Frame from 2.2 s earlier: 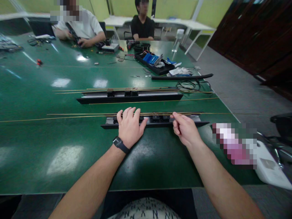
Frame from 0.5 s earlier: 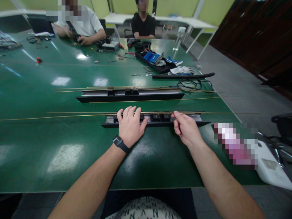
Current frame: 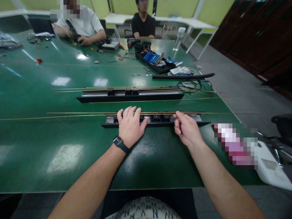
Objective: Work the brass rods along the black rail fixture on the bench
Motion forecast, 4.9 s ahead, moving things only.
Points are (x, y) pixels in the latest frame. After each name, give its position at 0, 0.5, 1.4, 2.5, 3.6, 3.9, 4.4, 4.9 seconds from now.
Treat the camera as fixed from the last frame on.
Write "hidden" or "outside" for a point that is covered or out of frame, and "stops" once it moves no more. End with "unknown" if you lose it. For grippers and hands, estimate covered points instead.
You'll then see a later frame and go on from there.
long thin brass rod: (85, 116) (86, 116) (87, 115) (88, 115) (90, 115) stops

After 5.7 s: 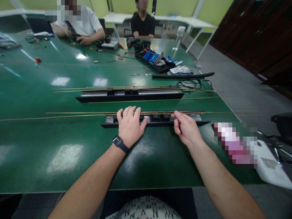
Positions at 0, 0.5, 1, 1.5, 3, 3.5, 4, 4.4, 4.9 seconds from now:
long thin brass rod: (92, 115) (93, 115) (94, 115) (94, 115) (96, 115) (98, 115) stops

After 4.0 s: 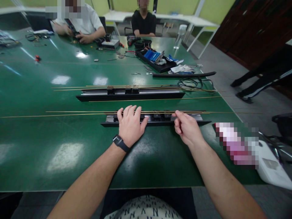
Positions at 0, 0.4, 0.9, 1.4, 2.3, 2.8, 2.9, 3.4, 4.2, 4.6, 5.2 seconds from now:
long thin brass rod: (98, 114) (98, 114) (99, 114) (101, 114) (101, 114) (102, 114) (102, 114) (103, 115) (105, 115) stops

